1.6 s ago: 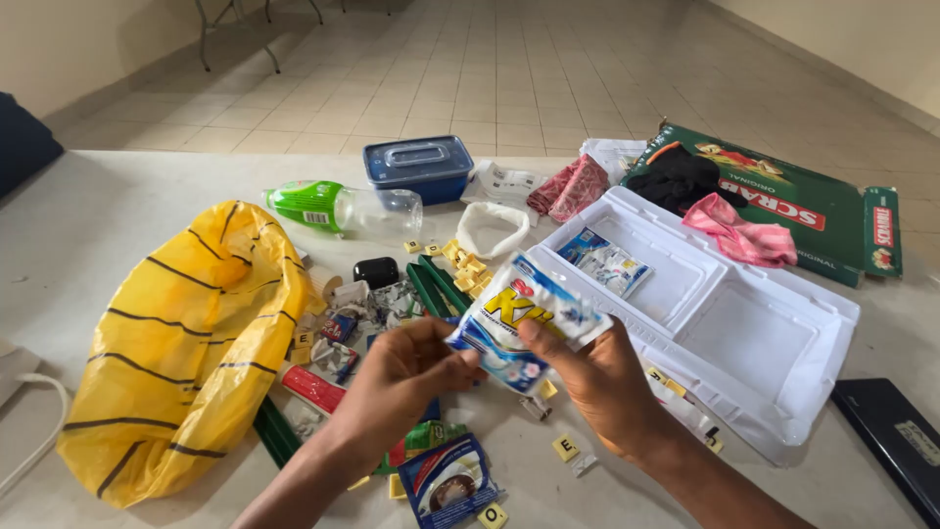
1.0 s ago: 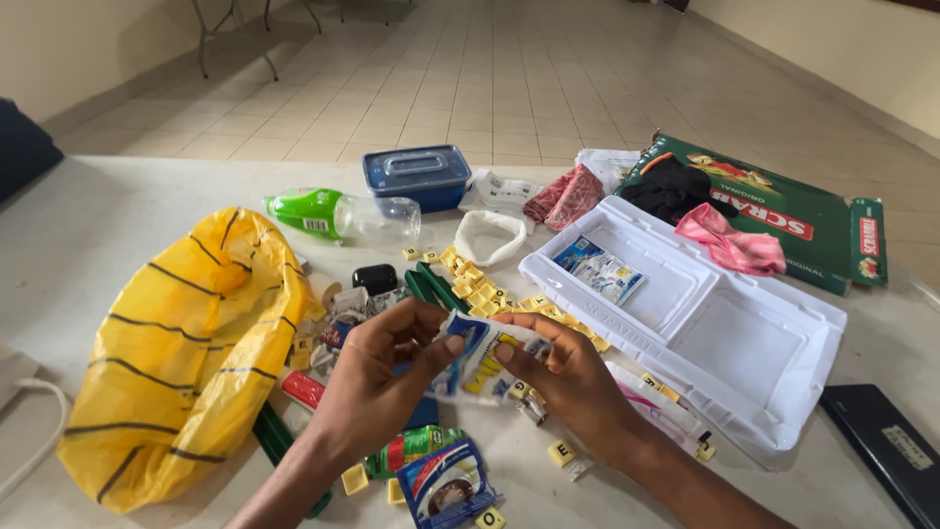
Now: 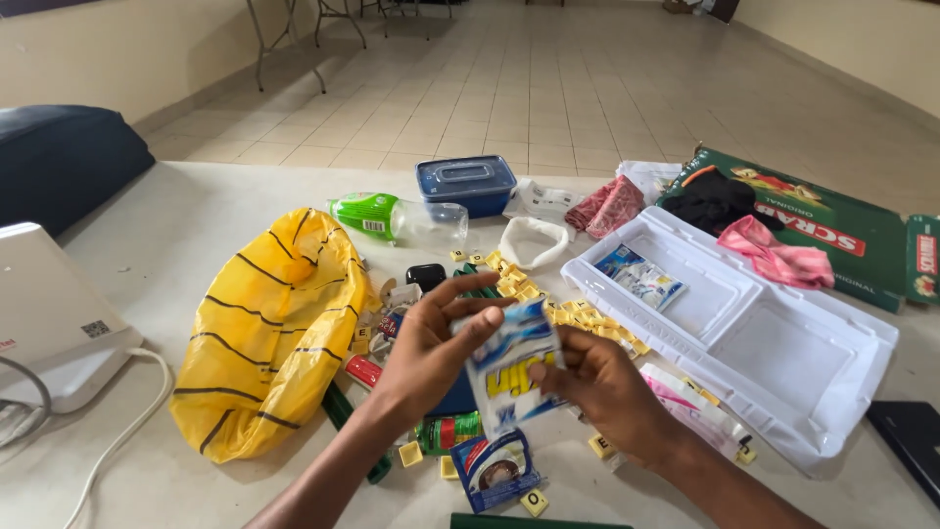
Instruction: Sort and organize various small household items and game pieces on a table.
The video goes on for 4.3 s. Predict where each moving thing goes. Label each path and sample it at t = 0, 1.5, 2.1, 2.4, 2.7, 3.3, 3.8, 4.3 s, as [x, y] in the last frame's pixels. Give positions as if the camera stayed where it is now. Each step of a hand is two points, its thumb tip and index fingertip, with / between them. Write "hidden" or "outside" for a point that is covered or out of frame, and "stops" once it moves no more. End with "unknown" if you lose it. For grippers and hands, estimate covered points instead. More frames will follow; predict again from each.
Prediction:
white and blue Klin detergent sachet: [514, 367] [495, 332] [598, 265] [725, 269] [698, 302] [679, 301] [684, 309] [685, 270]
left hand: [498, 315]/[499, 274] [475, 296]/[480, 315] [496, 318]/[501, 302] [490, 328]/[498, 324] [487, 326]/[493, 321] [490, 323]/[496, 329] [478, 323]/[484, 331] [484, 327]/[493, 331]
right hand: [535, 373]/[522, 352] [547, 353]/[523, 338] [631, 280]/[620, 270] [739, 264]/[763, 224] [704, 290]/[711, 269] [677, 313]/[676, 307] [728, 346]/[689, 307] [715, 264]/[707, 257]

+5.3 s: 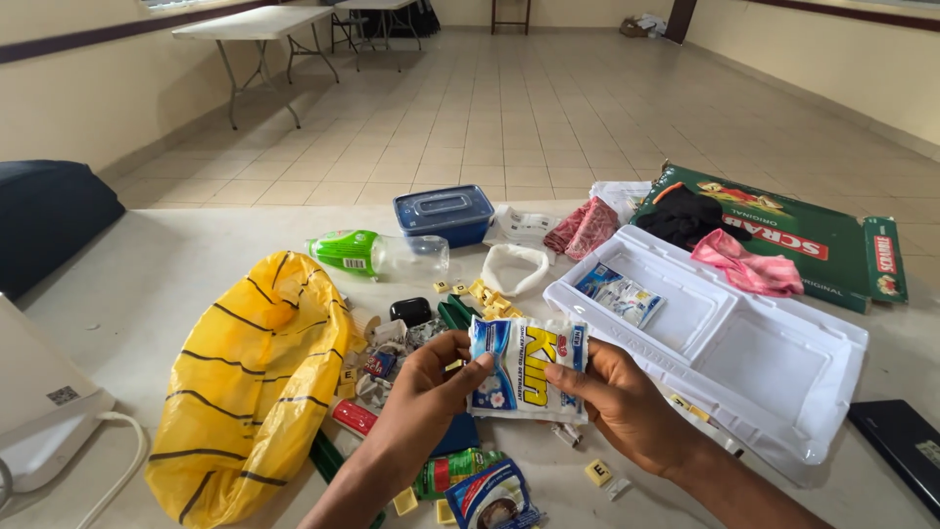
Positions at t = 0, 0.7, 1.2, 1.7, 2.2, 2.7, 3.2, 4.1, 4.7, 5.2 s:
left hand: [490, 360]/[494, 355] [466, 362]/[468, 360] [510, 386]/[512, 360] [503, 384]/[506, 363] [483, 357]/[484, 357] [464, 352]/[476, 349] [452, 335]/[475, 340] [492, 356]/[506, 347] [487, 352]/[503, 356] [468, 350]/[484, 342]
right hand: [557, 369]/[533, 362] [577, 371]/[549, 364] [548, 380]/[530, 353] [557, 382]/[547, 363] [556, 369]/[543, 358] [549, 382]/[538, 362] [548, 369]/[533, 352] [556, 360]/[541, 349] [557, 363]/[544, 353] [560, 383]/[542, 319]

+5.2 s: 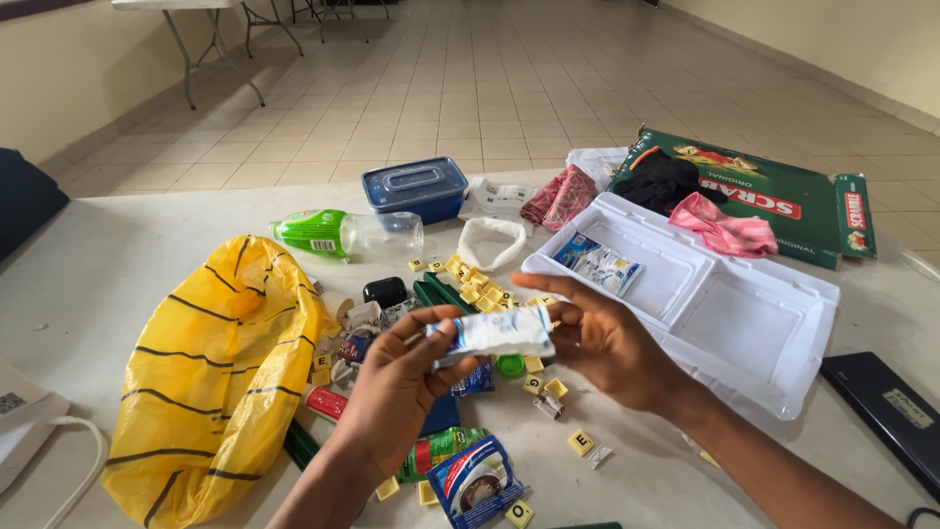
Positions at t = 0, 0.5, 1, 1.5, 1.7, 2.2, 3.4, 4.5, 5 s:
white and blue Klin detergent sachet: [493, 335] [529, 332] [651, 269] [653, 287] [646, 287] [635, 291] [509, 367] [504, 377] [503, 375]
left hand: [444, 325]/[460, 316] [491, 363]/[493, 351] [480, 360]/[487, 357] [485, 362]/[492, 363] [482, 359]/[489, 359] [480, 364]/[487, 363] [467, 335]/[484, 340] [469, 356]/[473, 336] [447, 335]/[468, 338]
right hand: [539, 353]/[518, 289] [561, 319]/[554, 303] [661, 247]/[663, 233] [664, 284]/[652, 275] [659, 294]/[643, 285] [650, 302]/[619, 285] [545, 366]/[533, 350] [540, 349]/[525, 330] [566, 324]/[533, 338]

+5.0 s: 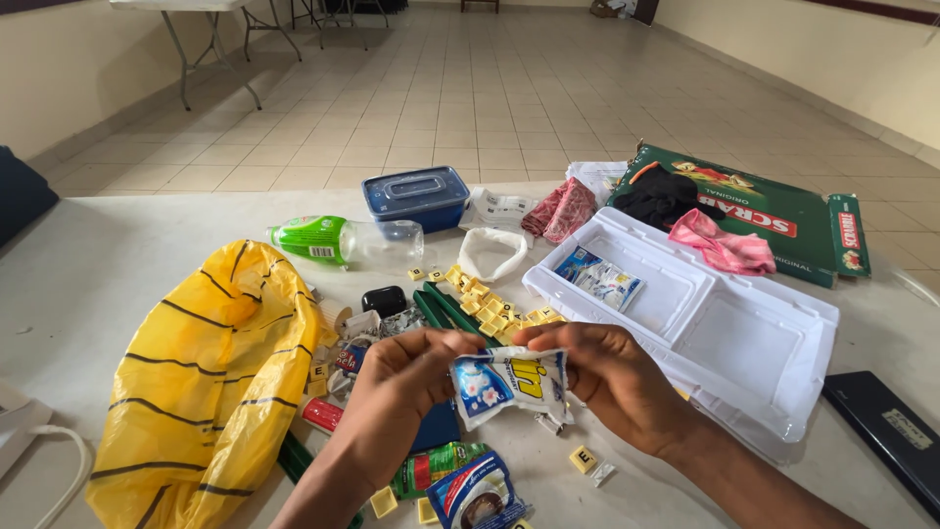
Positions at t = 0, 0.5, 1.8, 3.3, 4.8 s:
white and blue Klin detergent sachet: [510, 386] [519, 350] [663, 291] [653, 313] [650, 308]
left hand: [454, 344]/[475, 348] [457, 349]/[479, 332] [473, 359]/[480, 354] [475, 364]/[484, 357] [479, 369]/[488, 364]
right hand: [573, 337]/[540, 350] [567, 349]/[545, 319] [690, 263]/[684, 258] [657, 324]/[644, 303] [671, 332]/[673, 322]

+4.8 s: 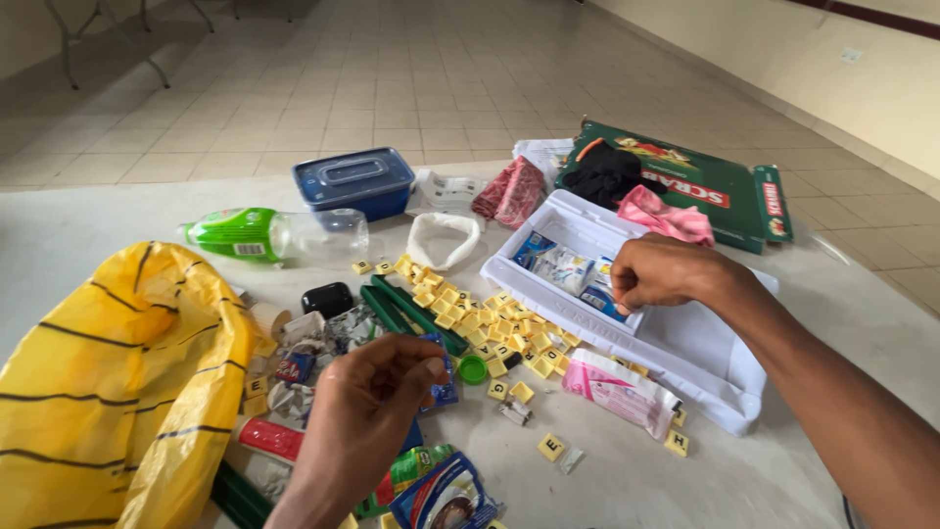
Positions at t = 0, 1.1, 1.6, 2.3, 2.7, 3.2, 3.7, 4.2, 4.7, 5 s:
right hand: [624, 311]/[626, 300] [622, 316]/[595, 283] [624, 322]/[592, 279] [582, 273]/[589, 263] [579, 274]/[584, 259] [576, 270]/[580, 263] [578, 265]/[577, 257] [569, 249]/[564, 242] [592, 278]/[584, 258] [583, 306]/[566, 281]

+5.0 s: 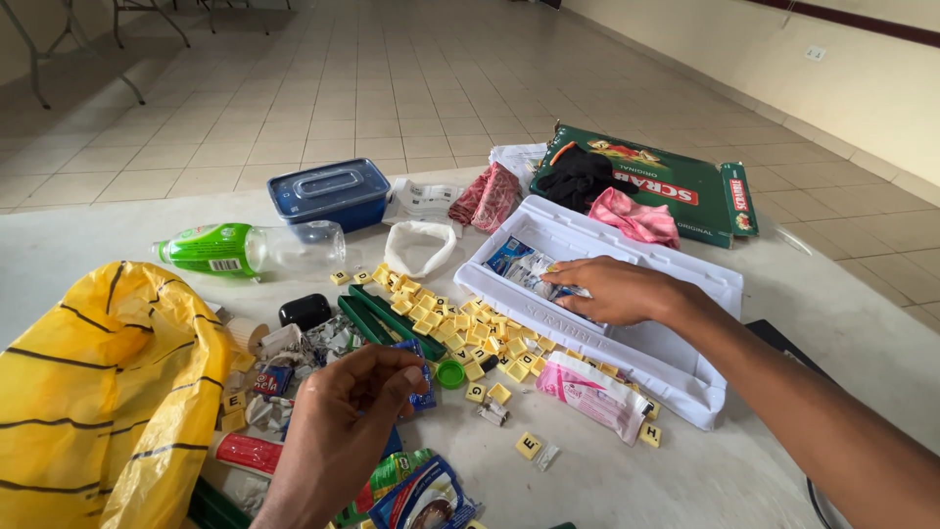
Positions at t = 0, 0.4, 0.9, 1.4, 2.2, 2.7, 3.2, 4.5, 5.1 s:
right hand: [561, 305]/[544, 280] [556, 305]/[530, 281] [553, 323]/[549, 274] [579, 299]/[572, 287] [570, 364]/[595, 329] [560, 343]/[568, 317] [572, 305]/[583, 287] [567, 284]/[559, 286] [549, 291]/[554, 290]

